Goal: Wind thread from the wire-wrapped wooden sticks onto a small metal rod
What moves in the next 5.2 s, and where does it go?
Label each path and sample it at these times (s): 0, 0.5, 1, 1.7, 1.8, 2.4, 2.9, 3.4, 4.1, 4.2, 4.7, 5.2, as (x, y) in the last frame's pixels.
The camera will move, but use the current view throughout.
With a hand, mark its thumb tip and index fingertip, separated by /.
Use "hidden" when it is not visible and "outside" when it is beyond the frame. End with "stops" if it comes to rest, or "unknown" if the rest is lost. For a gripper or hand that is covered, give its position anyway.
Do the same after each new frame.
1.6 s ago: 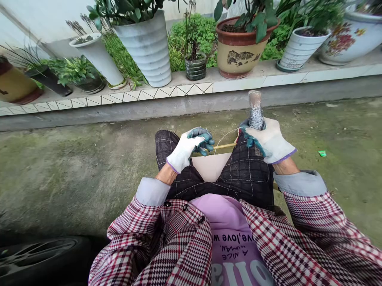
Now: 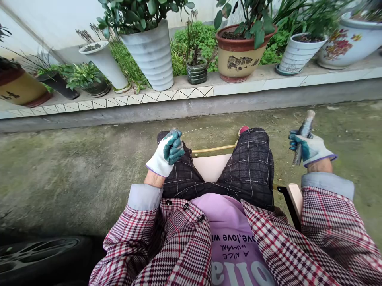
thread-wrapped wooden stick: (252, 124) (257, 126) (222, 145) (308, 140) (312, 148) (207, 169) (215, 169) stops
left hand: (179, 134)/(177, 137) (196, 147)/(197, 147) (201, 151)/(202, 151) unknown

